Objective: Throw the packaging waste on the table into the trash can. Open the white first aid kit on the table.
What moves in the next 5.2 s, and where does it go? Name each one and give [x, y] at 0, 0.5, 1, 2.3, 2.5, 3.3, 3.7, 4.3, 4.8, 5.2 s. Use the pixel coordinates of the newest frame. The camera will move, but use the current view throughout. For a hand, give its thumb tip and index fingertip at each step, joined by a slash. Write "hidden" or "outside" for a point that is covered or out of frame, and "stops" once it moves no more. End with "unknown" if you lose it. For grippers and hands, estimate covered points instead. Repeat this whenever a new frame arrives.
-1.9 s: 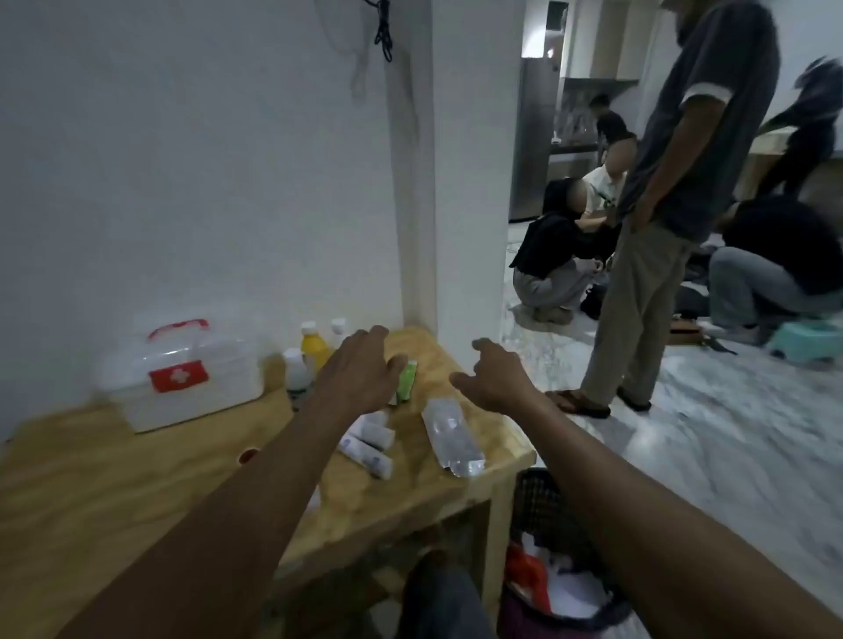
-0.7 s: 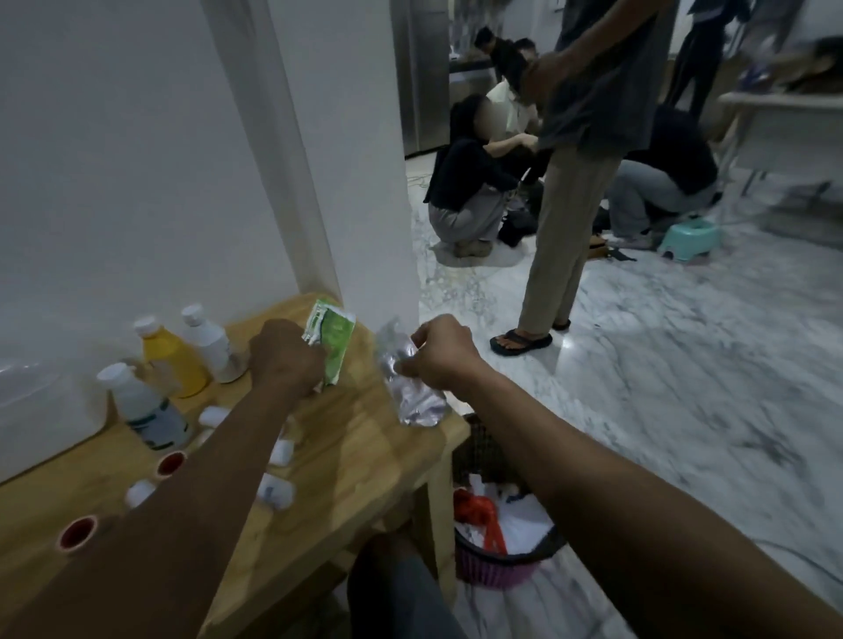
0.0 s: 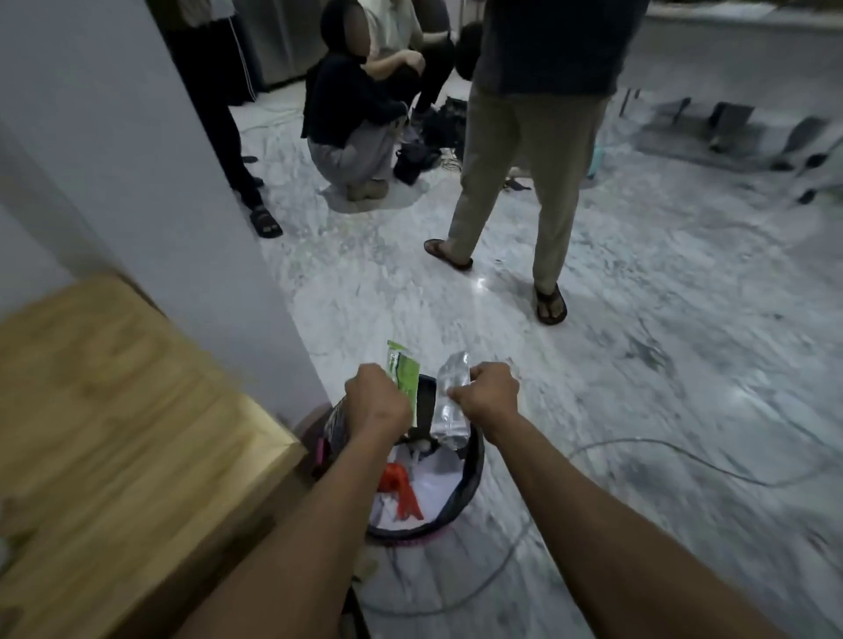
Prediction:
green sachet wrapper: [404, 375] [431, 446] hidden hidden hidden hidden hidden hidden hidden hidden
silvery clear plastic wrapper: [452, 401] [426, 473] [426, 473] hidden hidden hidden hidden hidden hidden hidden
left hand: [385, 401]/[390, 401] [399, 411]/[376, 400] [389, 352]/[360, 333] unknown
right hand: [448, 394]/[462, 397] [434, 404]/[459, 392] [434, 344]/[454, 328] unknown

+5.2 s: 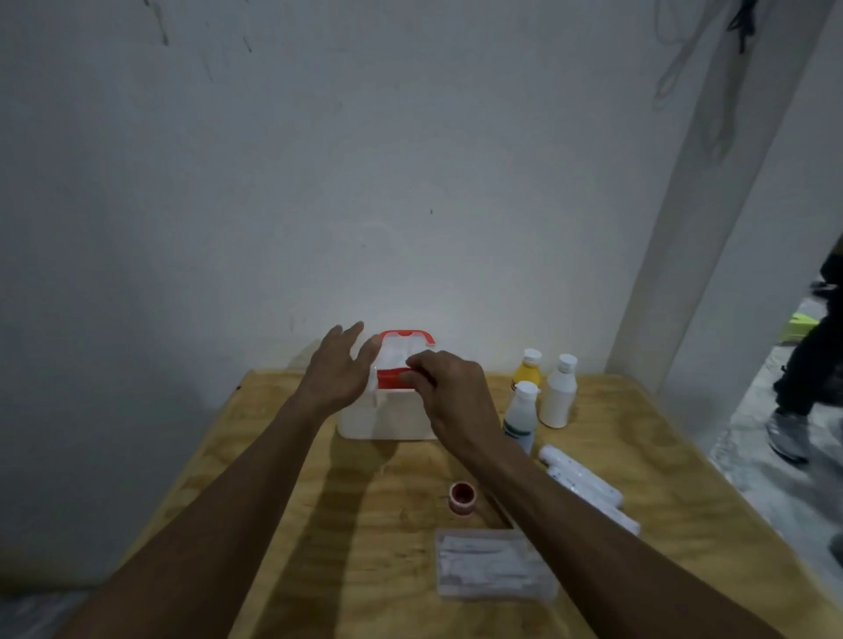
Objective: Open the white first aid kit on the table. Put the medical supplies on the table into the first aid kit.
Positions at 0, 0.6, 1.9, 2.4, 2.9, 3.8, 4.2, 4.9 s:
white first aid kit with red latch: [402, 390] [410, 369] [409, 367] stops
clear box of cotton swabs: [491, 564] [491, 564] [491, 564] [491, 564] [488, 572] [442, 357] [425, 373] [431, 374]
left hand: [378, 335]/[362, 320] [344, 317]/[329, 317] [380, 359]/[344, 339] [382, 357]/[347, 341] [381, 360]/[347, 343] [387, 333]/[356, 326] [386, 340]/[359, 328] [382, 338]/[360, 330]
right hand: [403, 367]/[405, 359] [410, 253]/[413, 252] [424, 238]/[422, 224] [463, 309]/[461, 294] [470, 613]/[440, 522] [416, 323]/[445, 304] [417, 373]/[430, 351] [441, 336]/[443, 349]

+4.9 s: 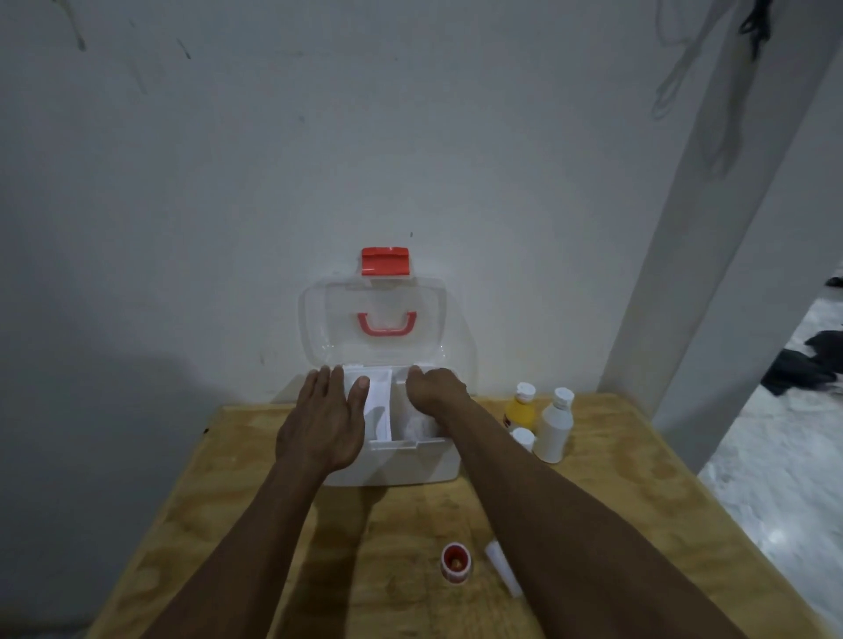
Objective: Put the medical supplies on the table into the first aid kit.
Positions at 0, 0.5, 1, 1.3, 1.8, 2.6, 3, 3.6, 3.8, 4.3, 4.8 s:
red and white tape roll: [456, 561] [456, 561] [456, 561] [456, 561] [456, 561] [459, 564] [359, 447] [326, 379] [331, 385] [329, 391] [329, 396]
red and white tape roll: [522, 540] [522, 540] [522, 540] [522, 540] [522, 540] [525, 541] [430, 432] [350, 374] [346, 380] [353, 386] [353, 386]
left hand: [361, 382]/[337, 366] [362, 384]/[339, 368] [362, 385]/[338, 367] [364, 382]/[337, 365] [452, 495]/[435, 473] [472, 578]/[467, 581] [373, 455]/[360, 447] [336, 378]/[330, 377] [339, 386]/[330, 386] [341, 388]/[332, 382] [476, 509]/[477, 481]
right hand: [427, 370]/[429, 381] [394, 378]/[392, 399] [380, 384]/[376, 397] [415, 354]/[416, 375] [520, 487]/[512, 485] [523, 539]/[518, 532] [424, 434]/[425, 431] [346, 378]/[349, 371] [341, 381]/[346, 377] [364, 375]/[356, 358] [566, 499]/[554, 488]

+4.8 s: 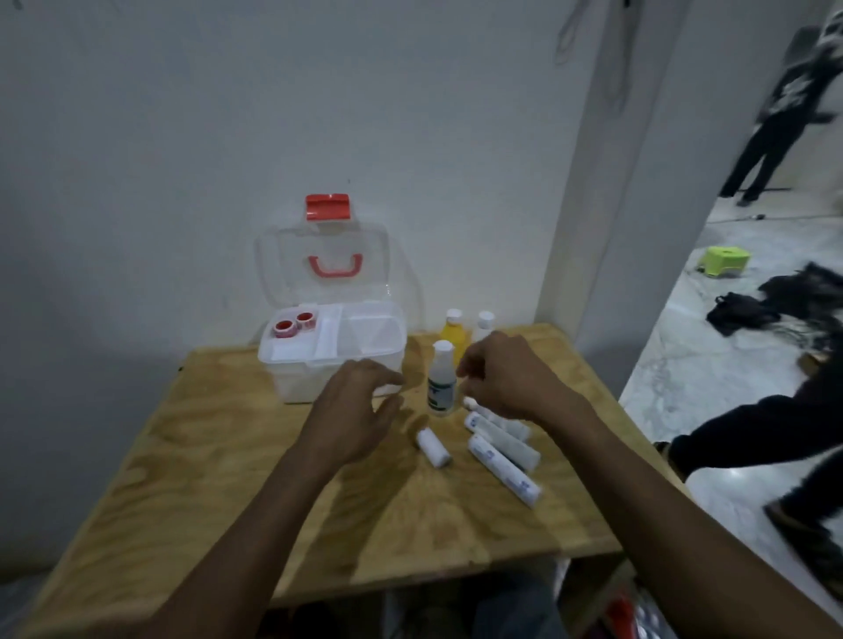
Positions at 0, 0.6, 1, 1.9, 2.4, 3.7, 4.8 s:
short white gauze roll: [433, 448] [429, 452] [309, 362] [295, 349] hidden [287, 349] [287, 349]
long wrapped bandage roll: [504, 469] [491, 475] [371, 359] [324, 340] stops
long wrapped bandage roll: [503, 441] [503, 441] hidden hidden hidden [512, 452] [339, 298]
long wrapped bandage roll: [498, 418] [498, 418] hidden hidden hidden [498, 416] [368, 297]
left hand: [399, 399]/[402, 379] [432, 450]/[430, 451] [314, 365]/[312, 356] [295, 338]/[288, 334] [299, 327]/[284, 322] [473, 444]/[477, 437] [351, 293]/[344, 263]
right hand: [468, 385]/[461, 379] [456, 442]/[474, 437] [360, 352]/[374, 331] [322, 320]/[332, 311] [337, 314]/[346, 304] [503, 426]/[505, 415] [373, 296]/[368, 279]

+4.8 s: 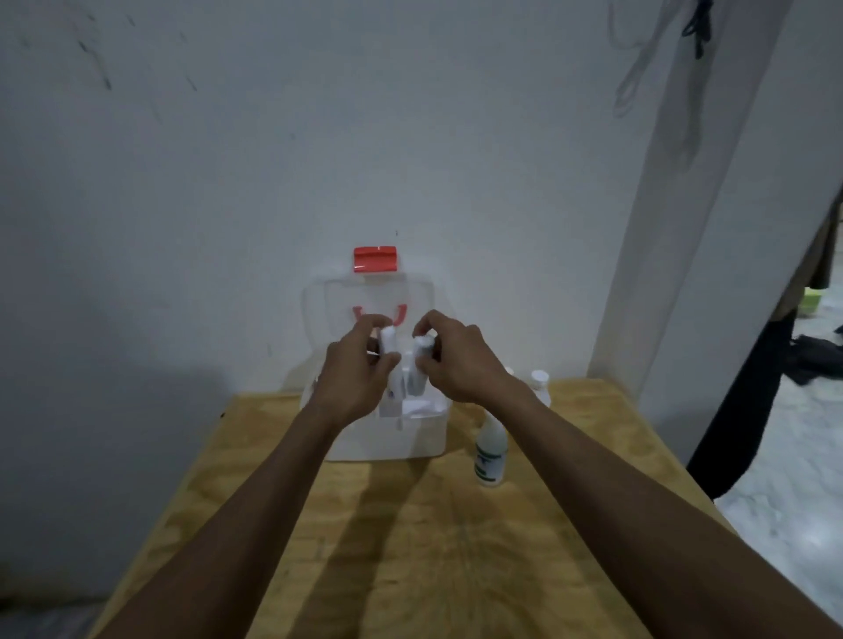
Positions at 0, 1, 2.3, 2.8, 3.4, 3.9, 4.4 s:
long wrapped bandage roll: [390, 369] [394, 408] stops
long wrapped bandage roll: [419, 365] [409, 409] stops
white bottle with green label: [490, 451] [490, 451] [490, 451] [490, 451] [499, 449] [469, 403] [410, 333]
plain white bottle: [539, 389] [539, 389] [539, 389] [539, 389] [538, 413] [537, 387] [433, 348]
left hand: [398, 352]/[392, 320] [379, 384]/[401, 385] [379, 382]/[395, 374] [452, 397]/[454, 364] [510, 421]/[504, 400] [463, 376]/[460, 354] [412, 315]/[409, 296]
right hand: [420, 355]/[416, 337] [412, 403]/[403, 378] [428, 392]/[408, 371] [509, 355]/[488, 334] [536, 390]/[536, 370] [539, 352]/[538, 332] [436, 316]/[439, 294]

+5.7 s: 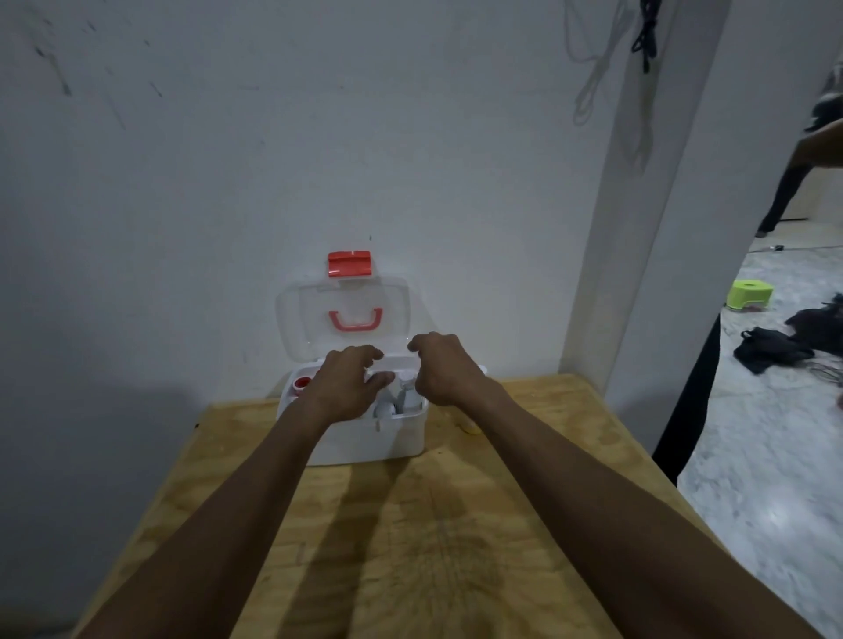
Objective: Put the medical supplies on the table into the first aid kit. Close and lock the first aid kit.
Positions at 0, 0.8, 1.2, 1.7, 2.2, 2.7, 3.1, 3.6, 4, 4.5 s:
white first aid kit with red latch: [353, 389] [353, 389] [353, 389] [353, 389] [353, 389] [353, 389] [353, 387] [350, 390] [350, 415] [352, 416]
yellow bottle with white cap: [469, 419] [454, 362] [388, 345] [391, 380] [392, 379] [391, 373] [391, 373] [391, 373] hidden hidden
left hand: [389, 373]/[379, 354] [330, 393]/[317, 374] [329, 395]/[313, 374] [330, 396]/[315, 375] [331, 395]/[317, 377] [328, 395]/[314, 376] [329, 394]/[317, 376] [325, 390]/[283, 361] [283, 390]/[291, 364] [333, 413]/[319, 377]
right hand: [419, 376]/[414, 343] [464, 328]/[463, 315] [396, 310]/[392, 297] [390, 368]/[388, 346] [387, 372]/[390, 349] [378, 308]/[382, 297] [356, 259]/[378, 255] [360, 277]/[366, 279] [365, 394]/[363, 388] [363, 411]/[378, 371]

